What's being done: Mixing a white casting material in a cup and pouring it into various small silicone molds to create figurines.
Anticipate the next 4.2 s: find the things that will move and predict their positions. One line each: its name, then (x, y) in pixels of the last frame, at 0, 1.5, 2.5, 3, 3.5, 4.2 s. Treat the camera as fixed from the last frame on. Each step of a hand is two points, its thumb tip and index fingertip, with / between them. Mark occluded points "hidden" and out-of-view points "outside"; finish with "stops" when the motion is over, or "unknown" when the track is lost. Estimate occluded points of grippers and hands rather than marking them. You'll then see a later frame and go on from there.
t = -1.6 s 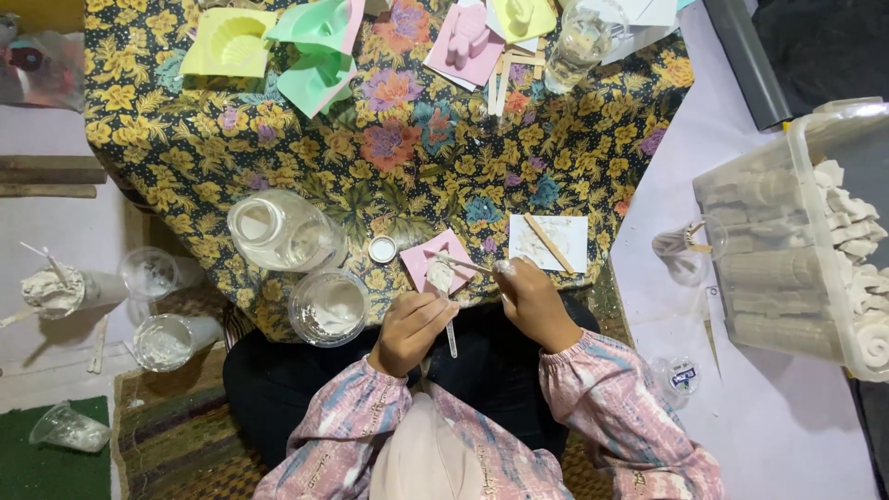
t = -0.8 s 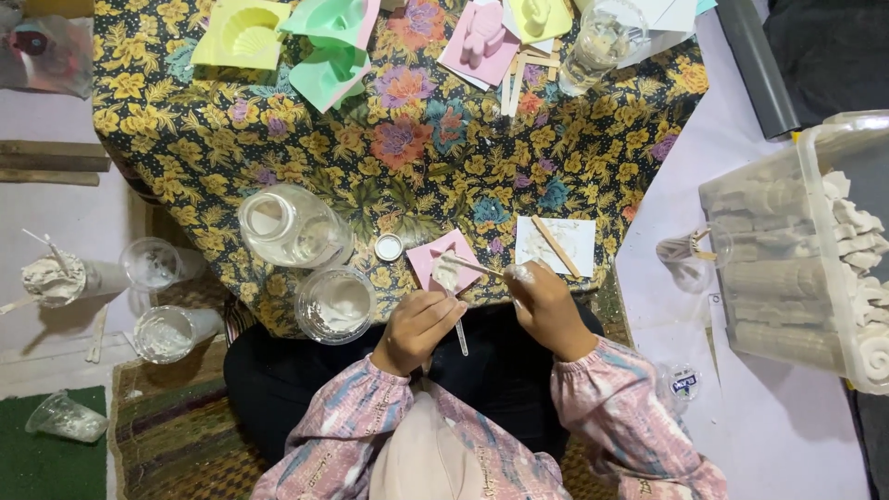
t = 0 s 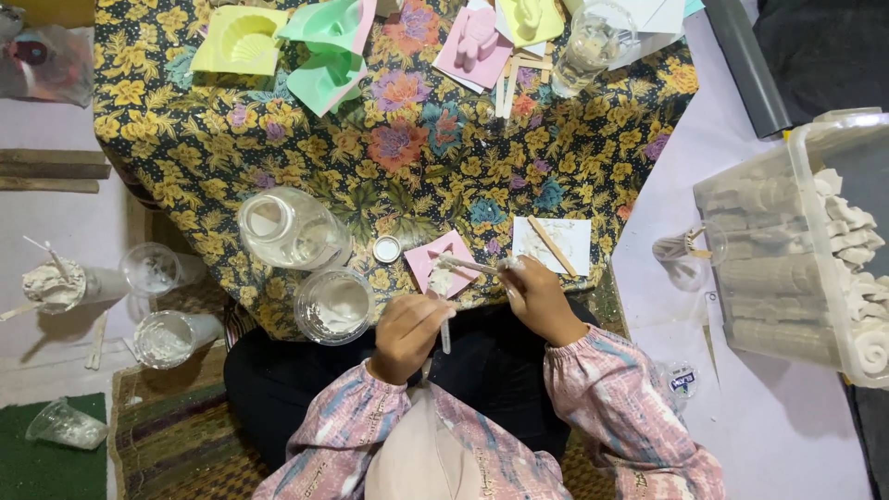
clear plastic cup of white paste: (335, 304) (335, 304) (363, 326) (360, 326) (362, 331) (382, 336)
clear plastic spoon: (443, 306) (528, 279) (523, 286) (523, 286) (523, 286) (551, 288)
paste-coated wooden craft stick: (474, 267) (607, 249) (364, 316) (502, 275) (574, 242) (556, 248)
left hand: (447, 313)/(457, 306) (535, 270)/(536, 274) (371, 312)/(351, 293) (394, 318)/(349, 298) (397, 317)/(355, 297) (410, 326)/(372, 294)
right hand: (504, 272)/(501, 273) (621, 268)/(625, 267) (397, 342)/(385, 324) (541, 303)/(535, 288) (566, 277)/(591, 278) (556, 297)/(554, 301)

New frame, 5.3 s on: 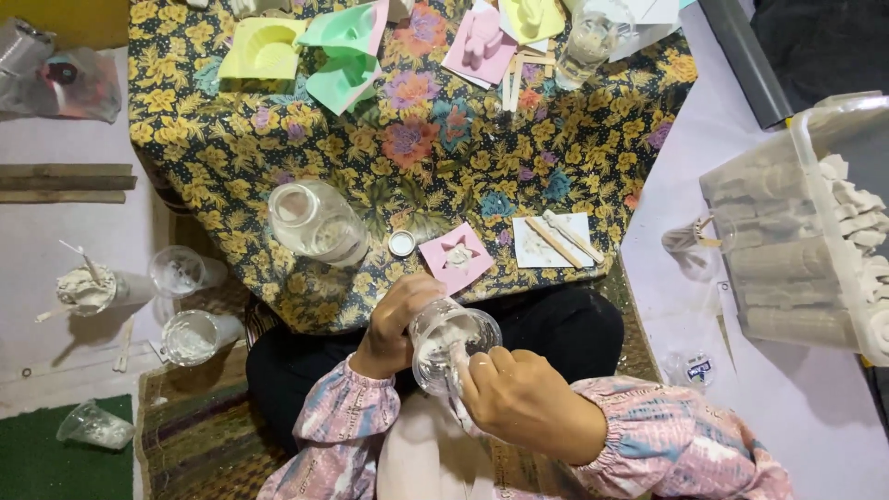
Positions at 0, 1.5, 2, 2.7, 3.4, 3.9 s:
clear plastic cup of white paste: (453, 347) (455, 331) (433, 320) (352, 300) (344, 295) (344, 295)
clear plastic spoon: (457, 364) (466, 331) (458, 327) (497, 244) (473, 231) (454, 251)
left hand: (451, 322)/(446, 298) (440, 306)/(444, 292) (421, 299)/(416, 284) (396, 291)/(342, 297) (482, 245)/(480, 240) (471, 243)/(471, 241)
right hand: (478, 375)/(464, 349) (479, 330)/(469, 337) (492, 327)/(479, 331) (523, 244)/(519, 239) (492, 237)/(499, 248) (593, 246)/(601, 232)

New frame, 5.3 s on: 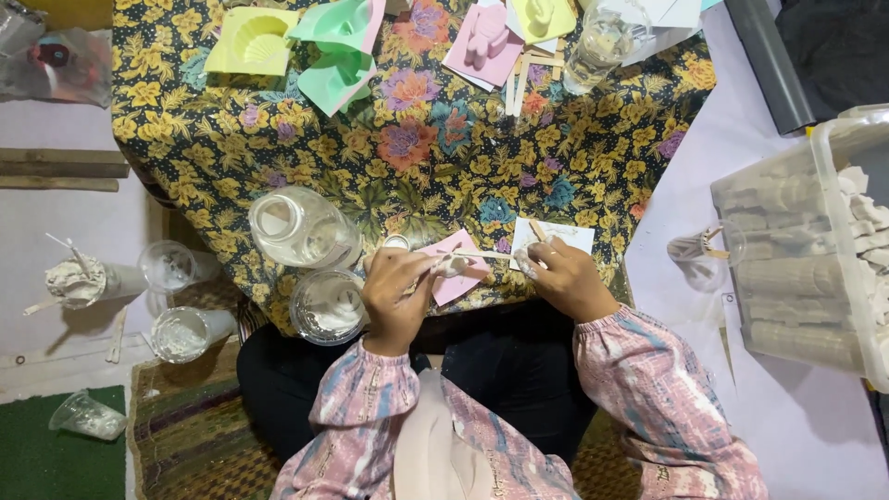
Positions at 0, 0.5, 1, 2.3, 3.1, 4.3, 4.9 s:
clear plastic spoon: (428, 274) (437, 277) (537, 304) (429, 264) (432, 266) (431, 291) (429, 283)
paste-coated wooden craft stick: (486, 254) (563, 248) (569, 265) (483, 264) (494, 259) (486, 269) (471, 279)
left hand: (446, 260)/(444, 260) (460, 272)/(452, 270) (538, 301)/(540, 302) (448, 248)/(443, 251) (443, 247)/(437, 249) (441, 281)/(445, 281) (437, 279)/(442, 281)
right hand: (529, 261)/(522, 261) (576, 266)/(578, 263) (584, 292)/(582, 292) (532, 284)/(526, 274) (537, 279)/(539, 276) (507, 296)/(514, 297) (488, 315)/(497, 311)

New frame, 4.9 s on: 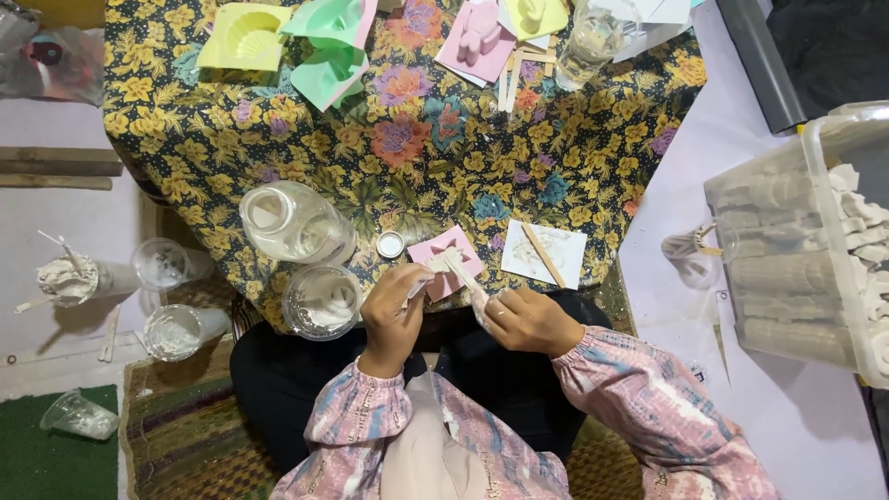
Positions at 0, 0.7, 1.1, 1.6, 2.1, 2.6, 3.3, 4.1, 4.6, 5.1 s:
clear plastic spoon: (421, 281) (418, 274) (418, 269) (419, 263) (420, 260) (426, 252) (430, 245) (428, 244) (441, 281) (432, 276)
paste-coated wooden craft stick: (464, 276) (465, 268) (463, 264) (461, 265) (459, 263) (475, 264) (460, 257) (458, 256) (478, 252) (477, 248)
left hand: (429, 276)/(434, 278) (429, 254)/(426, 258) (433, 247)/(427, 253) (433, 242)/(425, 249) (432, 238)/(425, 245) (440, 235)/(428, 240) (447, 233)/(432, 246) (439, 222)/(431, 237) (457, 272)/(453, 273) (446, 263)/(437, 266)
right hand: (481, 312)/(490, 308) (491, 306)/(498, 303) (485, 303)/(495, 299) (482, 296)/(493, 292) (478, 288)/(491, 287) (518, 283)/(526, 291) (495, 257)/(499, 267) (494, 254)/(490, 262) (498, 239)/(509, 251) (506, 231)/(511, 245)

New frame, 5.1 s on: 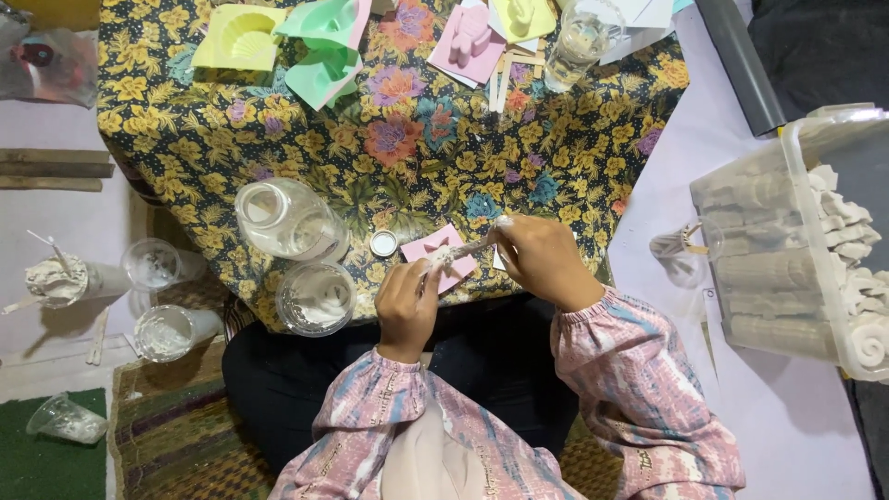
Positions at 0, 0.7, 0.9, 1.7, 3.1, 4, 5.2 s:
clear plastic spoon: (426, 276) (427, 280) (423, 283) (563, 290) (440, 291) stops
paste-coated wooden craft stick: (471, 247) (483, 243) (534, 225) (562, 254) (562, 252) (562, 252) (580, 249)
left hand: (440, 262)/(432, 265) (442, 266)/(435, 269) (436, 268)/(429, 271) (531, 286)/(527, 291) (404, 278)/(411, 289) (406, 287)/(409, 287) (415, 294)/(413, 291)
right hand: (499, 231)/(504, 244) (524, 223)/(520, 228) (576, 218)/(565, 223) (577, 266)/(580, 269) (465, 261)/(468, 262) (461, 272)/(466, 269) (595, 273)/(600, 270)

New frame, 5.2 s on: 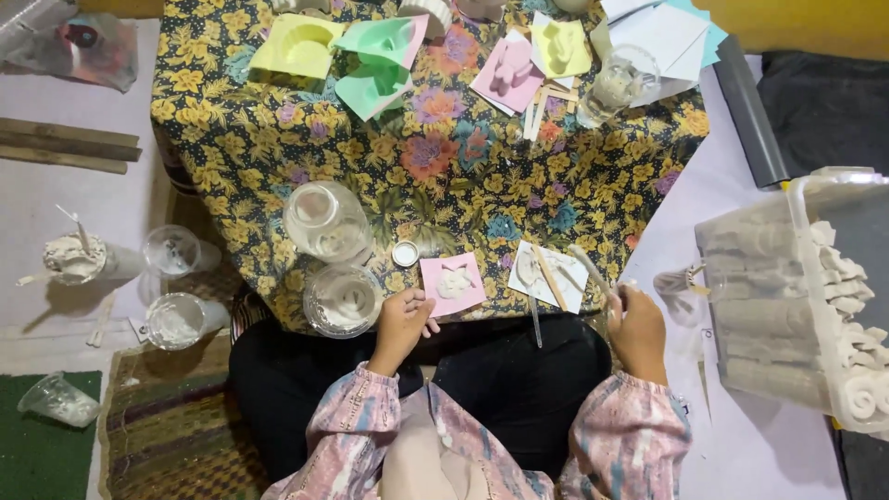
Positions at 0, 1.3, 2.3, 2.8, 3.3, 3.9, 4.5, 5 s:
paste-coated wooden craft stick: (593, 274) (489, 269) (579, 276) stops
left hand: (431, 301)/(429, 298) (434, 297)/(430, 296) (419, 286)/(422, 287) (422, 280)/(426, 289) (423, 285)/(426, 295) stops
right hand: (606, 298)/(610, 296) (521, 276)/(521, 275) (487, 294)/(485, 290) (477, 274)/(479, 280) (482, 280)/(483, 285) stops

